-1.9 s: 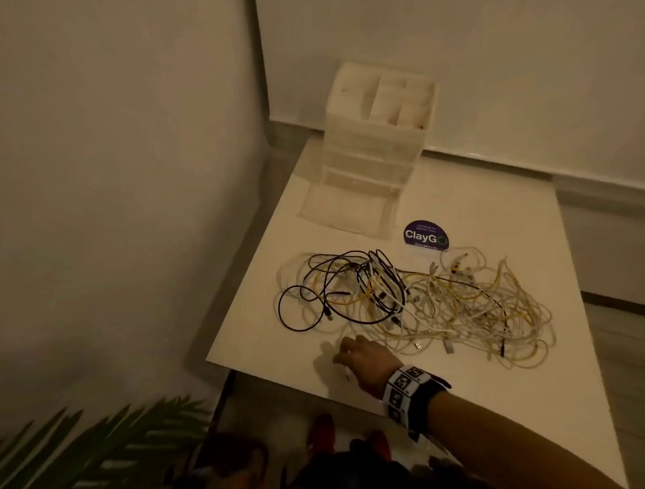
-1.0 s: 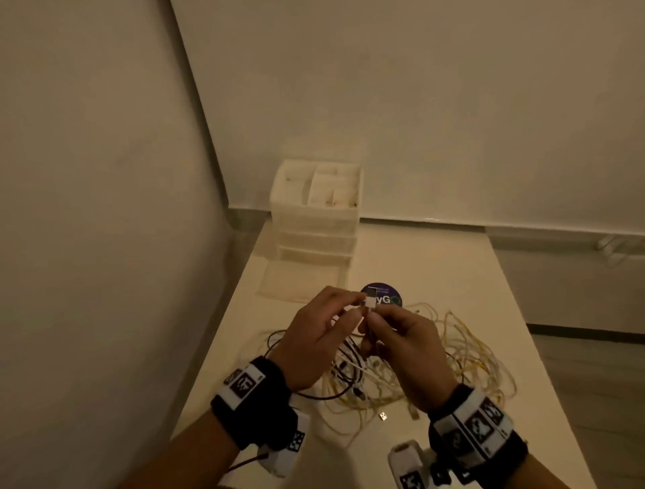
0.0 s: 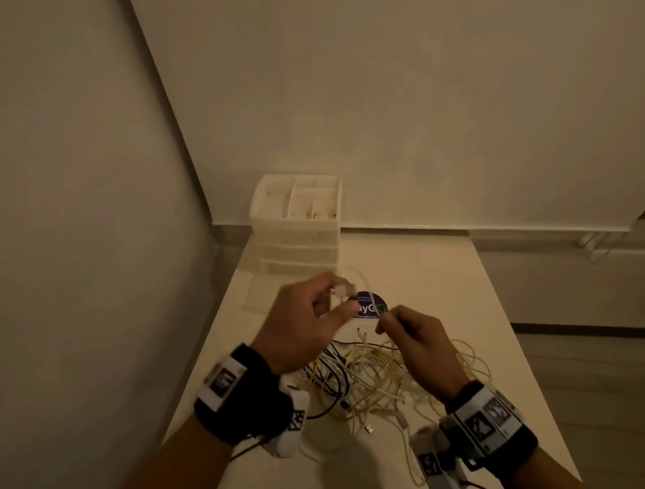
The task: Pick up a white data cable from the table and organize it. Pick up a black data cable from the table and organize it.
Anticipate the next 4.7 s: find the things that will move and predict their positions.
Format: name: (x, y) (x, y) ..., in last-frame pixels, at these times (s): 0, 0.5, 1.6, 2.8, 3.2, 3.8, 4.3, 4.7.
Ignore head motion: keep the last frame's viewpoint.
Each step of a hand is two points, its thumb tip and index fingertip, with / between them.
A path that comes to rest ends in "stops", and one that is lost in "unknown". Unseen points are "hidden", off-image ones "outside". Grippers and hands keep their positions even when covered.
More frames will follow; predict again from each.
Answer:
white data cable: (367, 286) (394, 282) (403, 252) (387, 291) (304, 311) outside (317, 486) (325, 474)
black data cable: (414, 370) (414, 370) (414, 370) (414, 370) (414, 370) (414, 370) (414, 370) (436, 385)
left hand: (359, 303)/(357, 296) (378, 272)/(388, 273) (370, 233)/(386, 241) (347, 272)/(353, 278) (301, 255)/(296, 267) (229, 279)/(244, 312) (332, 361)/(337, 387) (340, 349)/(342, 377)
right hand: (385, 315)/(380, 336) (410, 286)/(394, 303) (418, 276)/(403, 294) (409, 320)/(401, 325) (420, 445)/(411, 450) outside (439, 388)/(437, 379) (450, 395)/(442, 388)

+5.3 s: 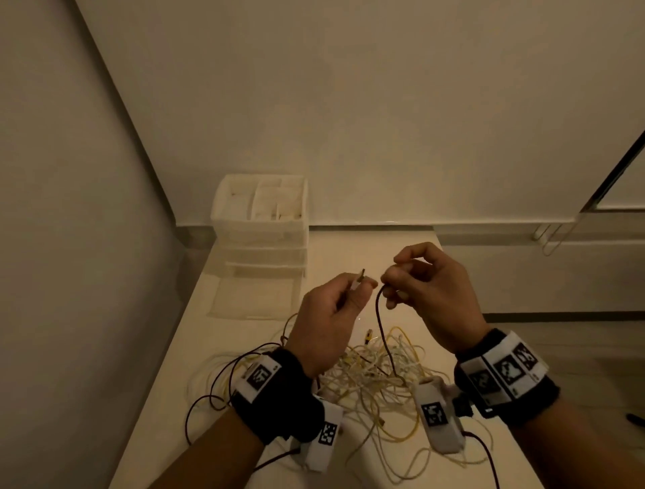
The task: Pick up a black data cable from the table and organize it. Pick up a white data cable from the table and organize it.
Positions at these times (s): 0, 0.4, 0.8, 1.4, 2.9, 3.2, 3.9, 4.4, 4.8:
white data cable: (358, 281) (359, 274) (249, 228) (351, 298) (286, 259) (271, 289) (221, 392) outside outside
black data cable: (382, 328) (386, 331) (311, 320) (375, 335) (324, 309) (299, 341) (210, 454) outside outside
left hand: (369, 284)/(378, 288) (363, 278)/(367, 299) (265, 227)/(279, 254) (342, 293)/(351, 299) (279, 253)/(286, 264) unknown
right hand: (388, 272)/(394, 263) (382, 284)/(380, 265) (348, 349)/(340, 362) (367, 280)/(363, 303) (381, 351)/(366, 366) unknown

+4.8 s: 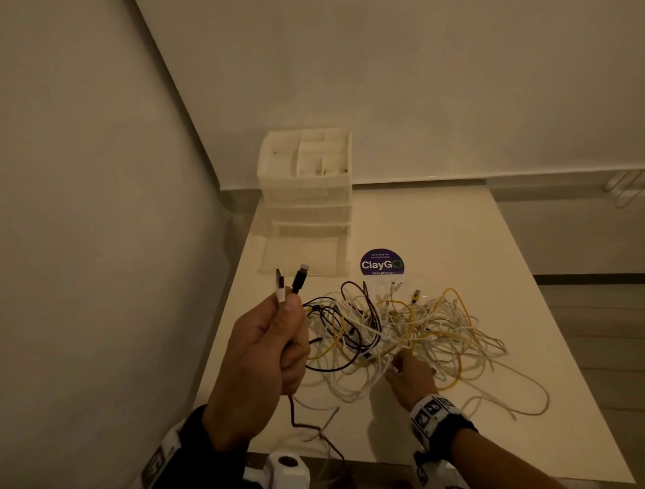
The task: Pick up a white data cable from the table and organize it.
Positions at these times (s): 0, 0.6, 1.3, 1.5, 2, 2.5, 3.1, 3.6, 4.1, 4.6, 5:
white data cable: (302, 405) (365, 230) (378, 203) (406, 203) (412, 211) (332, 146) (402, 224) (300, 139) (399, 221) (344, 136) (411, 208)
black data cable: (300, 424) (357, 355) (370, 207) (390, 226) (420, 202) (306, 136) (416, 207) (283, 130) (413, 209) (350, 119) (428, 198)
white data cable: (395, 363) (413, 243) (411, 257) (413, 265) (427, 223) (368, 267) (421, 227) (361, 213) (406, 222) (382, 203) (376, 186)
left hand: (291, 299)/(288, 349) (358, 245)/(361, 273) (394, 220)/(393, 229) (410, 222)/(420, 221) (406, 216)/(422, 240) (309, 158)/(328, 188) (416, 228)/(413, 235) (315, 150)/(313, 158) (408, 223)/(395, 235) (358, 140)/(353, 154) (417, 209)/(418, 183)
right hand: (390, 368)/(395, 368) (428, 242)/(414, 235) (410, 228)/(397, 212) (409, 230)/(422, 218) (410, 228)/(419, 238) (396, 293)/(398, 313) (430, 224)/(423, 251) (404, 268)/(402, 288) (403, 226)/(389, 241) (409, 266)/(408, 278) (410, 237)/(399, 248)

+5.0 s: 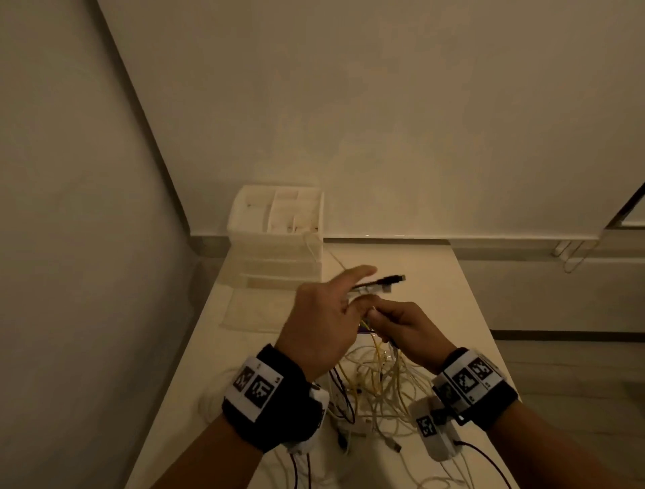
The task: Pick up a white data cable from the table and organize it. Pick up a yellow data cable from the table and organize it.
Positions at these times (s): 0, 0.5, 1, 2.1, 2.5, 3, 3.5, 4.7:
white data cable: (369, 290) (356, 282) (286, 243) (129, 462) outside outside (133, 476) (376, 253)
black data cable: (385, 281) (374, 273) (287, 227) (123, 462) outside outside outside (351, 237)
white data cable: (338, 262) (376, 304) (365, 269) (188, 453) outside outside outside (361, 374)
black data cable: (254, 438) (254, 438) (254, 438) (254, 438) (254, 438) (237, 448) (254, 429) (379, 368)
left hand: (375, 292)/(376, 266) (362, 284)/(363, 281) (294, 246)/(296, 250) unknown
right hand: (371, 310)/(361, 321) (373, 325)/(363, 334) (403, 336)/(390, 349) unknown

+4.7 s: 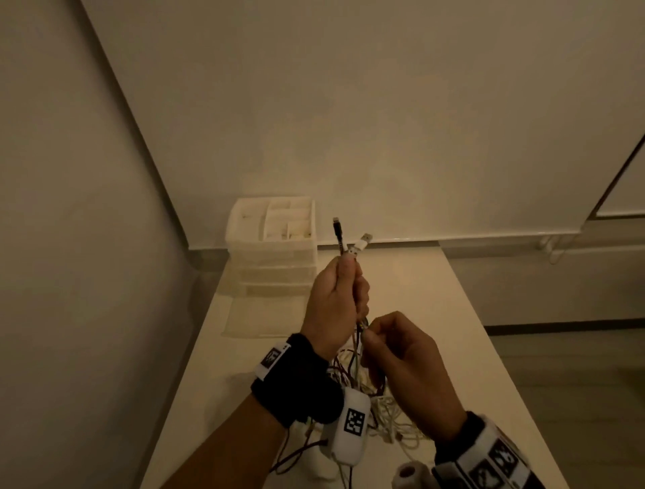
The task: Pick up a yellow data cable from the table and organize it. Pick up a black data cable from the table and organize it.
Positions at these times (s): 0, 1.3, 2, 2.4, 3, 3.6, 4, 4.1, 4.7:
white data cable: (361, 245) (349, 235) (366, 282) (335, 230) (358, 272) hidden hidden hidden hidden
black data cable: (339, 232) (304, 435) (309, 440) (301, 414) (305, 421) hidden hidden hidden hidden
white data cable: (355, 353) (314, 337) (355, 283) (309, 325) (349, 272) hidden hidden hidden hidden
black data cable: (371, 348) (363, 279) (320, 230) (337, 264) (361, 323) hidden hidden hidden hidden
left hand: (347, 252)/(361, 278) (344, 249)/(342, 250) (354, 281)/(359, 259) (327, 235)/(324, 238) (356, 274)/(354, 265) unknown
right hand: (365, 334)/(367, 343) (374, 299)/(370, 321) (357, 289)/(351, 304) (367, 302)/(360, 313) (374, 272)/(367, 284) unknown

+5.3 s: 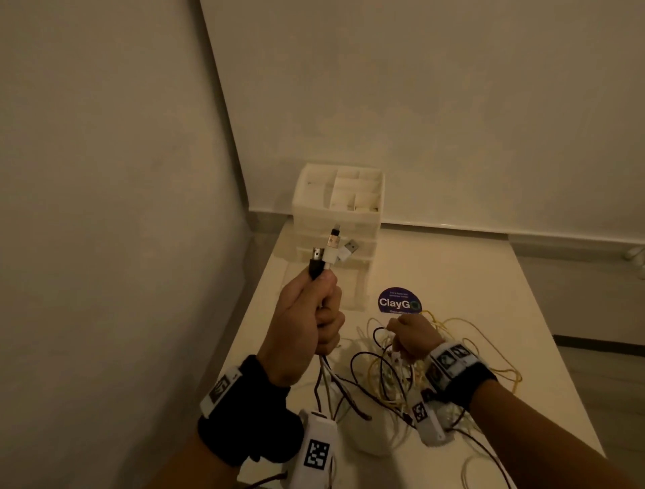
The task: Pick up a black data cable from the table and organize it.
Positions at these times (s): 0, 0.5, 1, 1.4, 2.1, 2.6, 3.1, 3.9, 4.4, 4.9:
white data cable: (331, 383) (434, 245) (465, 254) (452, 244) (455, 270) (407, 161) (470, 287) (421, 207) (435, 236) (359, 404)
black data cable: (319, 388) (421, 230) (454, 233) (435, 231) (456, 254) (392, 405) (477, 273) (395, 410) (405, 415) (358, 479)
white data cable: (335, 393) (419, 245) (447, 250) (434, 248) (446, 270) (385, 298) (461, 285) (408, 205) (416, 228) (368, 434)
black data cable: (351, 401) (407, 258) (432, 264) (422, 259) (427, 268) (410, 303) (447, 275) (399, 326) (400, 369) (374, 406)
yellow data cable: (393, 353) (444, 290) (447, 290) (445, 315) (437, 328) (422, 233) (437, 297) (412, 302) (455, 333) (399, 457)
left hand: (330, 270)/(321, 302) (418, 256)/(422, 288) (455, 265)/(465, 267) (439, 257)/(449, 282) (452, 290)/(453, 282) (395, 183)/(402, 202) (455, 285)/(459, 269) (415, 219)/(418, 205) (420, 242)/(420, 267) (377, 255)/(351, 288)
right hand: (391, 320)/(391, 335) (458, 324)/(441, 295) (450, 328)/(430, 285) (445, 323)/(437, 289) (454, 321)/(476, 350) (451, 309)/(447, 333) (457, 302)/(483, 326) (456, 302)/(447, 321) (575, 380)/(519, 379) outside/(516, 467)

